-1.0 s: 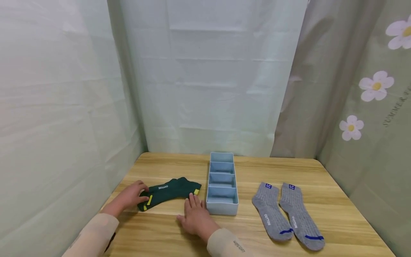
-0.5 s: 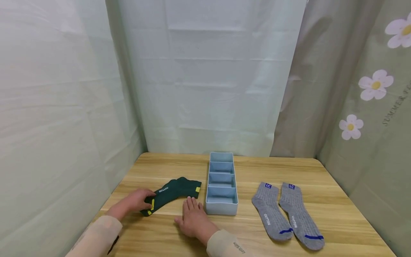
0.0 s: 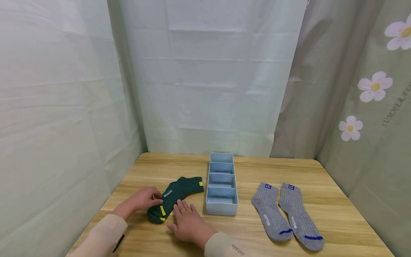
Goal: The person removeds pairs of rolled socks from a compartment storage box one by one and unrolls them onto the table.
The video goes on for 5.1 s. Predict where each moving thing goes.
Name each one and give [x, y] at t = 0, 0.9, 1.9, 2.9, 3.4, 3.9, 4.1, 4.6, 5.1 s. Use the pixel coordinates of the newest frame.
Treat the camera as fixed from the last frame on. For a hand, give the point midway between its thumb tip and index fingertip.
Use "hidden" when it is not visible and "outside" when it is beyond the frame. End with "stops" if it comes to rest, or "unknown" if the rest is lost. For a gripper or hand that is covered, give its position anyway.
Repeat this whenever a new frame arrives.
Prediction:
dark green sock with yellow marks: [177, 191] [180, 193] [185, 194] [183, 193] [183, 193] [182, 192] [182, 192] [181, 191] [171, 189]
dark green sock with yellow marks: [172, 203] [168, 219] [180, 218] [178, 214] stops
left hand: [155, 201] [169, 191] [178, 186] [162, 182] [166, 184] [167, 181] [165, 179] [165, 180] [150, 181]
right hand: [163, 217] [165, 233] [180, 228] [180, 231] [180, 232] unknown

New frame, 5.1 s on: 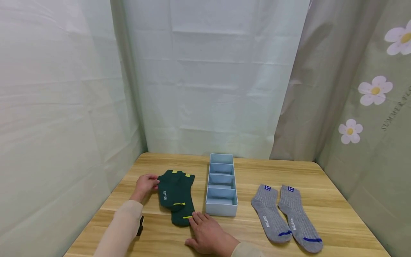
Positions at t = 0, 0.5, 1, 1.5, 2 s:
dark green sock with yellow marks: [171, 189] [159, 190] [158, 189] [157, 191] [159, 194]
left hand: [150, 181] [143, 182] [158, 201] [156, 207] [156, 213]

